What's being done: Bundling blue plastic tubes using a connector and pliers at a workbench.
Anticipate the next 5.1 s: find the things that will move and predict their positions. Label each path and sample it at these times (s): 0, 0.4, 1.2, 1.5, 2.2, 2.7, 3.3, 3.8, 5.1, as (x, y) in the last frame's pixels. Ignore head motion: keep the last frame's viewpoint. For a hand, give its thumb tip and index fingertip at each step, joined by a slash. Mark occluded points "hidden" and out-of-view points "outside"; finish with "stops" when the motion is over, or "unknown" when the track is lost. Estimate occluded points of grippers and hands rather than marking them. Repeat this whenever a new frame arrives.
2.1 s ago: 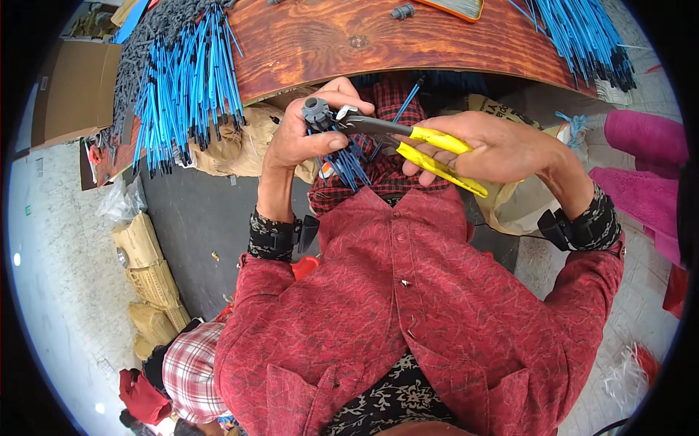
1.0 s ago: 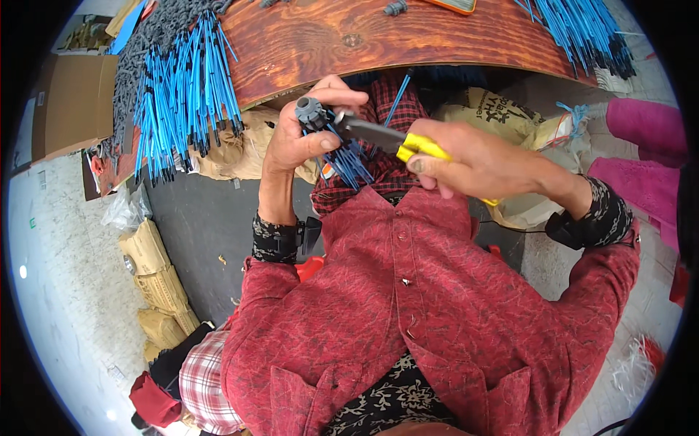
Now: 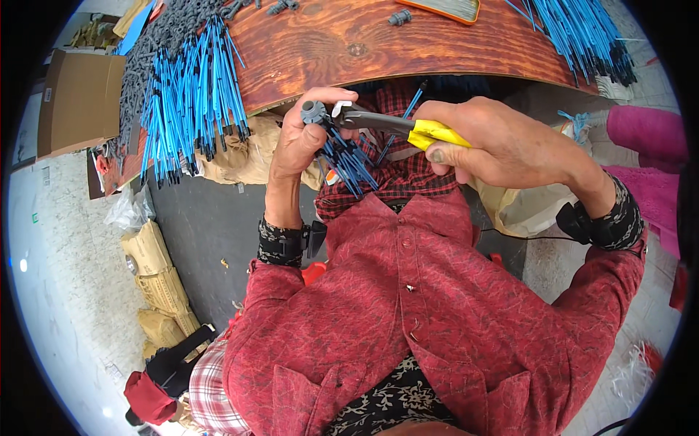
yellow-handled pliers: (415, 131) (423, 137) (416, 146) (411, 146) (404, 144) (399, 144) (399, 145) (390, 141) (416, 49)
bundle of blue tubes on a gray connector: (341, 153) (349, 155) (341, 161) (342, 159) (336, 155) (336, 154) (338, 154) (335, 150) (309, 162)
left hand: (309, 135)/(351, 97) (341, 140)/(368, 104) (342, 168)/(349, 110) (349, 160)/(349, 106) (342, 153)/(341, 86) (336, 154)/(335, 90) (341, 150)/(334, 91) (341, 144)/(326, 84) (187, 134)/(187, 133)
right hand: (434, 156)/(433, 148) (444, 158)/(444, 143) (432, 165)/(434, 169) (426, 171)/(427, 169) (414, 166)/(420, 151) (407, 170)/(415, 158) (406, 172)/(414, 161) (401, 168)/(410, 154) (425, 63)/(420, 45)

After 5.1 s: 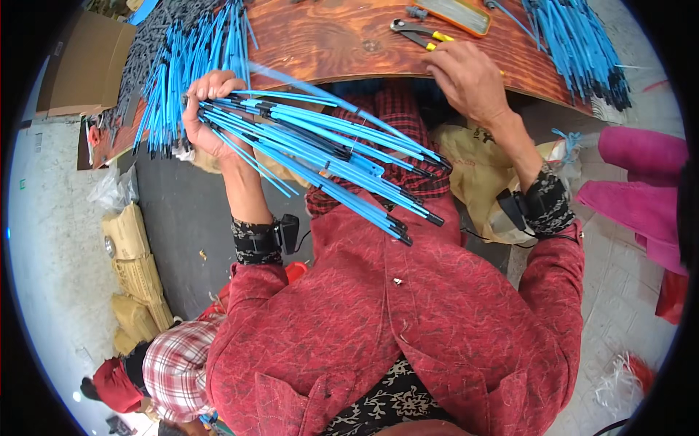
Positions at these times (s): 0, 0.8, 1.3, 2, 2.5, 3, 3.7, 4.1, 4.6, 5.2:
bundle of blue tubes on a gray connector: (311, 147) (391, 155) (355, 151) (349, 169) (346, 187) (342, 202) (339, 179) (334, 176) (340, 158) (340, 153)
left hand: (193, 100)/(193, 100) (305, 113)/(321, 111) (331, 150)/(351, 149) (335, 181)/(333, 143) (300, 197)/(325, 158) (322, 185)/(349, 160) (327, 157)/(322, 146) (325, 140)/(312, 140) (317, 177)/(320, 109) (339, 153)/(327, 139)
right hand: (435, 68)/(434, 51) (364, 167)/(358, 119) (352, 170)/(351, 142) (351, 182)/(347, 151) (356, 190)/(346, 157) (358, 199)/(343, 162) (354, 191)/(341, 155) (349, 185)/(342, 158) (346, 164)/(344, 145) (341, 157)/(343, 137)

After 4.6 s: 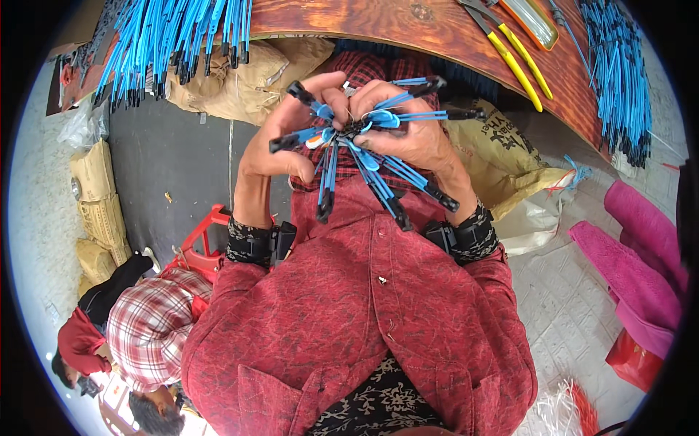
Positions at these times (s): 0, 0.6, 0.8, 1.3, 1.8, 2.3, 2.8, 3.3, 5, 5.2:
bundle of blue tubes on a gray connector: (352, 140) (350, 130) (350, 135) (349, 129) (347, 125) (341, 141) (338, 142) (332, 136) (317, 136) (318, 138)
left hand: (323, 162)/(339, 72) (350, 131)/(338, 109) (346, 133)/(343, 114) (343, 125)/(342, 110) (342, 121)/(343, 106) (339, 143)/(334, 127) (336, 146)/(330, 130) (328, 140)/(316, 125) (310, 137)/(304, 126) (309, 141)/(306, 129)
right hand: (356, 145)/(357, 122) (352, 135)/(358, 109) (355, 142)/(359, 113) (367, 102)/(364, 90) (351, 97)/(354, 88) (348, 139)/(349, 121) (351, 125)/(347, 116) (341, 119)/(341, 104) (326, 117)/(332, 102) (330, 119)/(329, 107)

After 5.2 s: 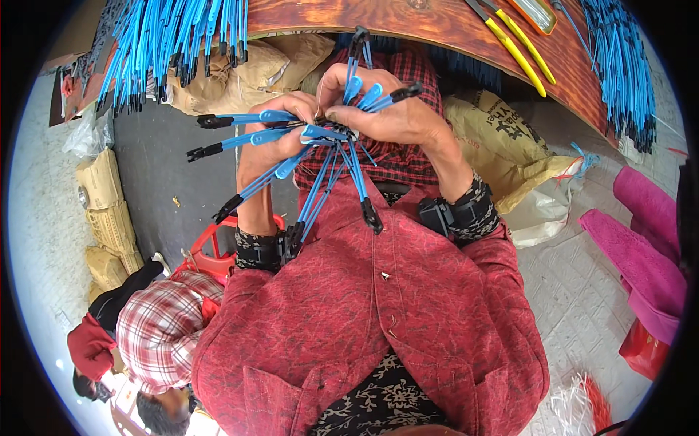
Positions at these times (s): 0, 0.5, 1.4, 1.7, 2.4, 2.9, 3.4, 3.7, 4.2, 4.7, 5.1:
bundle of blue tubes on a gray connector: (321, 131) (313, 124) (325, 146) (322, 146) (313, 143) (314, 142) (314, 138) (315, 138) (317, 137) (318, 135) (319, 128)
left hand: (312, 134)/(309, 123) (302, 125)/(295, 119) (319, 148)/(316, 135) (315, 149)/(312, 139) (305, 149)/(302, 136) (306, 148)/(300, 137) (307, 152)/(302, 136) (303, 145)/(302, 133) (306, 147)/(307, 133) (307, 149)/(302, 133) (307, 131)/(294, 121)
right hand: (332, 112)/(330, 100) (349, 126)/(336, 77) (336, 136)/(331, 112) (329, 140)/(332, 121) (319, 135)/(324, 115) (317, 131)/(326, 113) (321, 111)/(323, 106) (320, 126)/(323, 112) (321, 133)/(325, 113) (326, 123)/(323, 110) (332, 120)/(322, 107)

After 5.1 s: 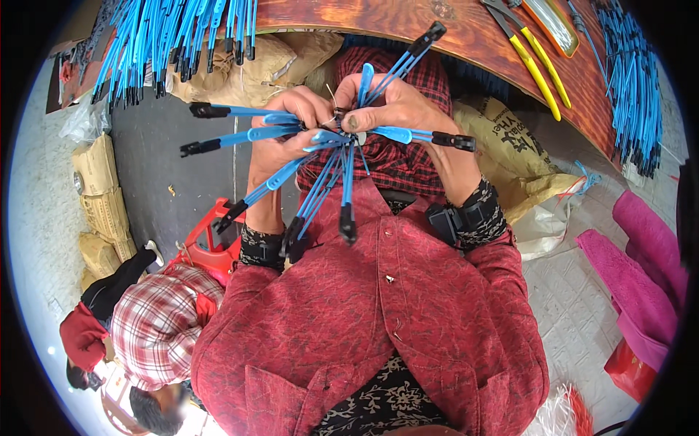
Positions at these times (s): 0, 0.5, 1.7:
left hand: (323, 138)/(309, 125) (337, 158)/(319, 139) (344, 139)/(338, 125)
right hand: (349, 127)/(337, 111) (354, 145)/(348, 128) (403, 136)/(353, 77)

